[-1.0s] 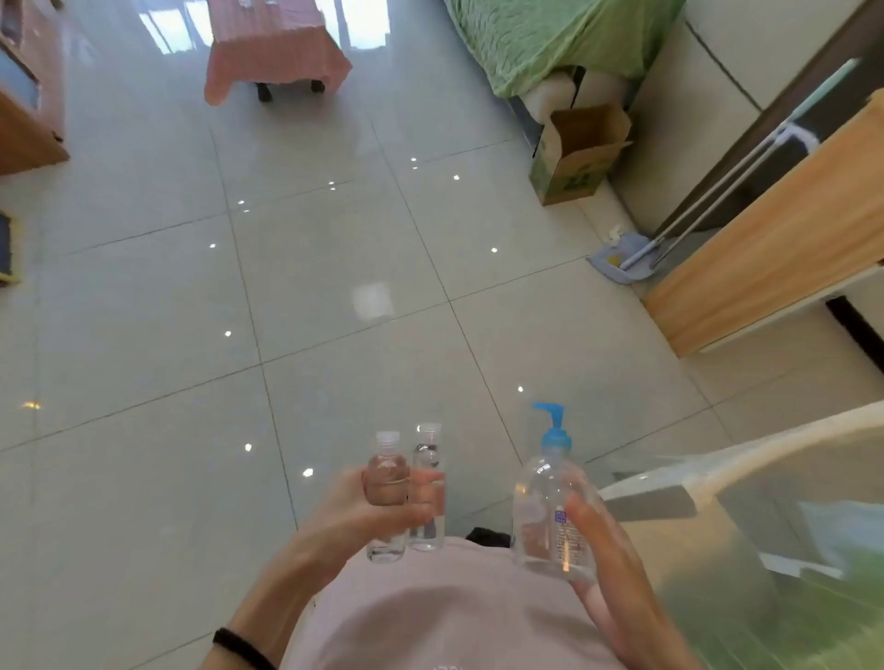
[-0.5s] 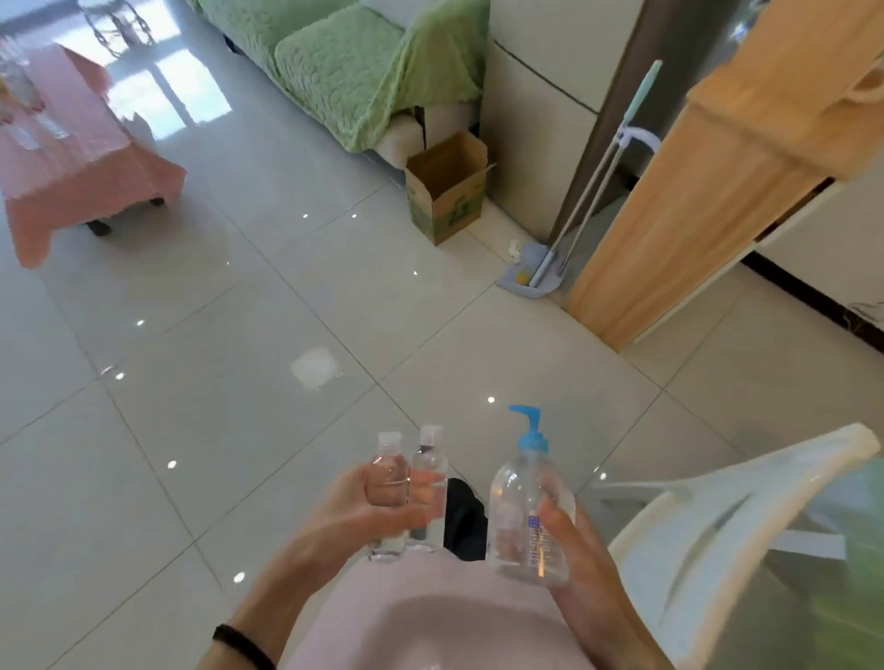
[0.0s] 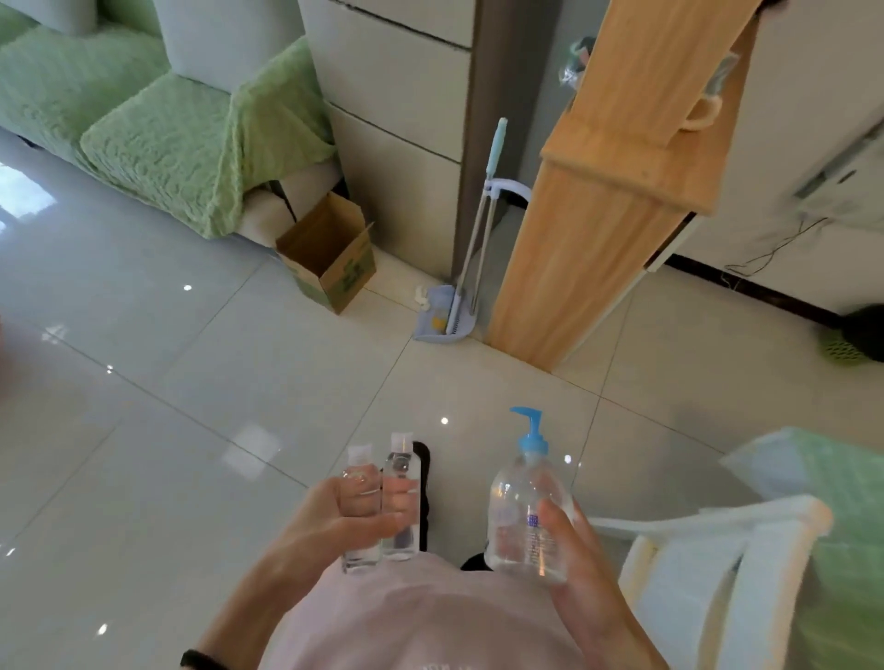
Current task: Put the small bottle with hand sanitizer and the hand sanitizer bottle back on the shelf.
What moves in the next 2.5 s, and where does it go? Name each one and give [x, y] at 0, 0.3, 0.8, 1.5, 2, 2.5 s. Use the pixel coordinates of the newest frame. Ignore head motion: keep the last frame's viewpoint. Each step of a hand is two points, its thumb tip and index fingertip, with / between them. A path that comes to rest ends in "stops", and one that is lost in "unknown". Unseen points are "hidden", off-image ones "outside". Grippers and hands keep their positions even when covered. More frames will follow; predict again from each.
small clear bottle with white cap: [360, 511] [396, 341] [500, 224] [609, 118] [619, 115] [611, 117]
small clear bottle with white cap: [401, 499] [431, 342] [529, 231] [634, 126] stops
clear sanitizer bottle with blue pump: [529, 508] [522, 370] [609, 246] [704, 144] [691, 136] [689, 134]
left hand: [405, 527]/[413, 486] [430, 357]/[438, 347] [520, 245]/[528, 234] [627, 149]/[623, 133] [628, 147]/[645, 114] [628, 143]/[634, 123]
right hand: [529, 512]/[520, 466] [523, 361]/[526, 348] [603, 235]/[612, 236] [680, 152]/[708, 134] [663, 151]/[701, 120] [661, 150]/[702, 116]

